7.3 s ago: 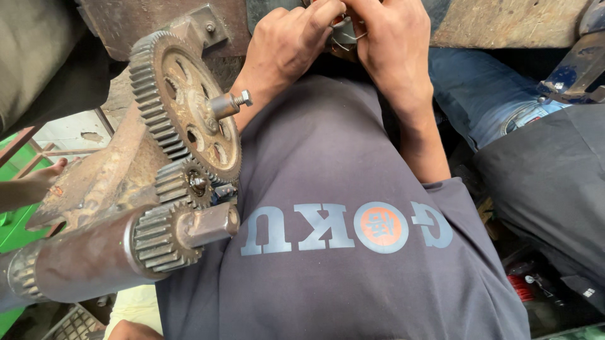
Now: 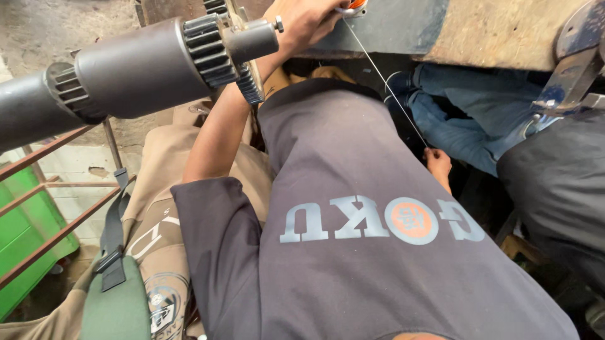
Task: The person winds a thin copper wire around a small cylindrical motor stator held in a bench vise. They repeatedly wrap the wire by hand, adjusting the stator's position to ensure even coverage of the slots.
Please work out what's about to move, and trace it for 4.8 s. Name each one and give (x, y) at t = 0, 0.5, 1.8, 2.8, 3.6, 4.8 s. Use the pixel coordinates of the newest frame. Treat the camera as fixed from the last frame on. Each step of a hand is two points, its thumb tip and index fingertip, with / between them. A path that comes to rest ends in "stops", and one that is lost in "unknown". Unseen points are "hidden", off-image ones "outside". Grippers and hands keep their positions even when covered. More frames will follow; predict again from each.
motor stator with copper windings: (354, 4) outside outside outside outside outside
white binding string: (385, 82) (358, 62) (359, 41) (371, 9) (366, 26) (364, 9)
left hand: (334, 12)/(345, 1) (330, 8)/outside (325, 4)/outside outside (333, 8)/outside outside
right hand: (426, 141)/(427, 144) (412, 105)/(413, 99) outside outside outside (405, 33)/(401, 14)

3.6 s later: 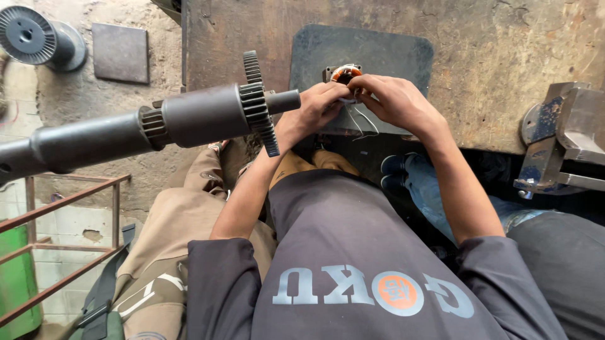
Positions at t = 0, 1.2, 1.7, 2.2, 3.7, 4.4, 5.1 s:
motor stator with copper windings: (344, 81) (351, 60) (348, 67) (348, 80) hidden (342, 74) (341, 81)
white binding string: (363, 119) (361, 108) (355, 86) (361, 102) (350, 96) (359, 75) (356, 81)
left hand: (338, 106)/(349, 92) (347, 82)/(351, 67) (340, 80)/(344, 68) (332, 88)/(340, 78) (332, 102)/(337, 95) (332, 98)/(341, 80) (330, 102)/(337, 90)
right hand: (360, 94)/(354, 79) (394, 124)/(389, 111) (363, 76)/(356, 74) (364, 82)/(353, 79) (354, 83)/(351, 79) (351, 89)/(351, 77) (348, 89)/(346, 78)

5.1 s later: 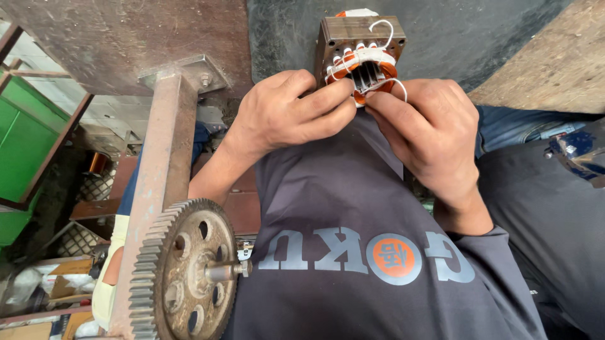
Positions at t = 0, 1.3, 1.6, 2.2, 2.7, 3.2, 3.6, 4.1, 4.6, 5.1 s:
motor stator with copper windings: (362, 59) (348, 55) (353, 65) (347, 72) (346, 73) (358, 118) (357, 127) (353, 117) (349, 116) (345, 113)
white binding string: (397, 84) (365, 100) (360, 110) (378, 83) (394, 71) (351, 113) (342, 219) (371, 135) (344, 152) (353, 152)
left hand: (324, 99)/(344, 103) (319, 95)/(340, 92) (319, 104)/(339, 103) (314, 106)/(331, 103) (319, 109)/(330, 110) (316, 113)/(337, 124) (320, 120)/(340, 133) (313, 114)/(333, 120) (321, 122)/(331, 122) (310, 117)/(327, 124)
right hand: (369, 103)/(370, 92) (393, 116)/(385, 108) (383, 135)/(381, 121) (390, 119)/(386, 114) (363, 117)/(349, 107) (347, 135)/(339, 132) (329, 261)/(327, 235) (435, 141)/(413, 145) (381, 141)/(355, 138) (383, 135)/(365, 138)

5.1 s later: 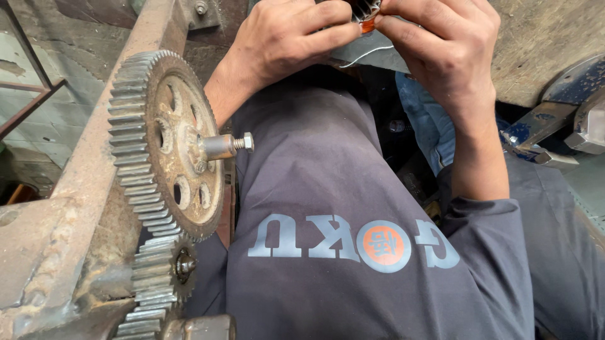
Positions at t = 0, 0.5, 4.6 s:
motor stator with copper windings: (365, 9) outside hidden

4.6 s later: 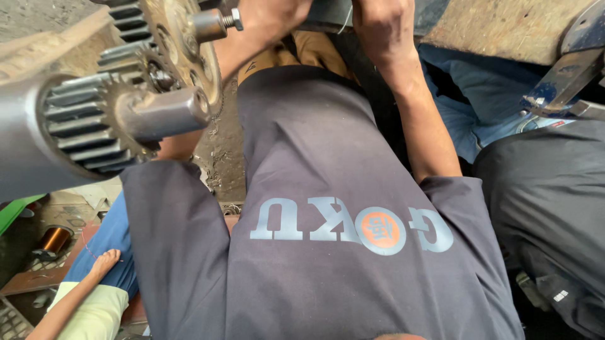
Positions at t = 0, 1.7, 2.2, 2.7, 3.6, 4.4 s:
white binding string: hidden outside (347, 4) (354, 9) outside outside

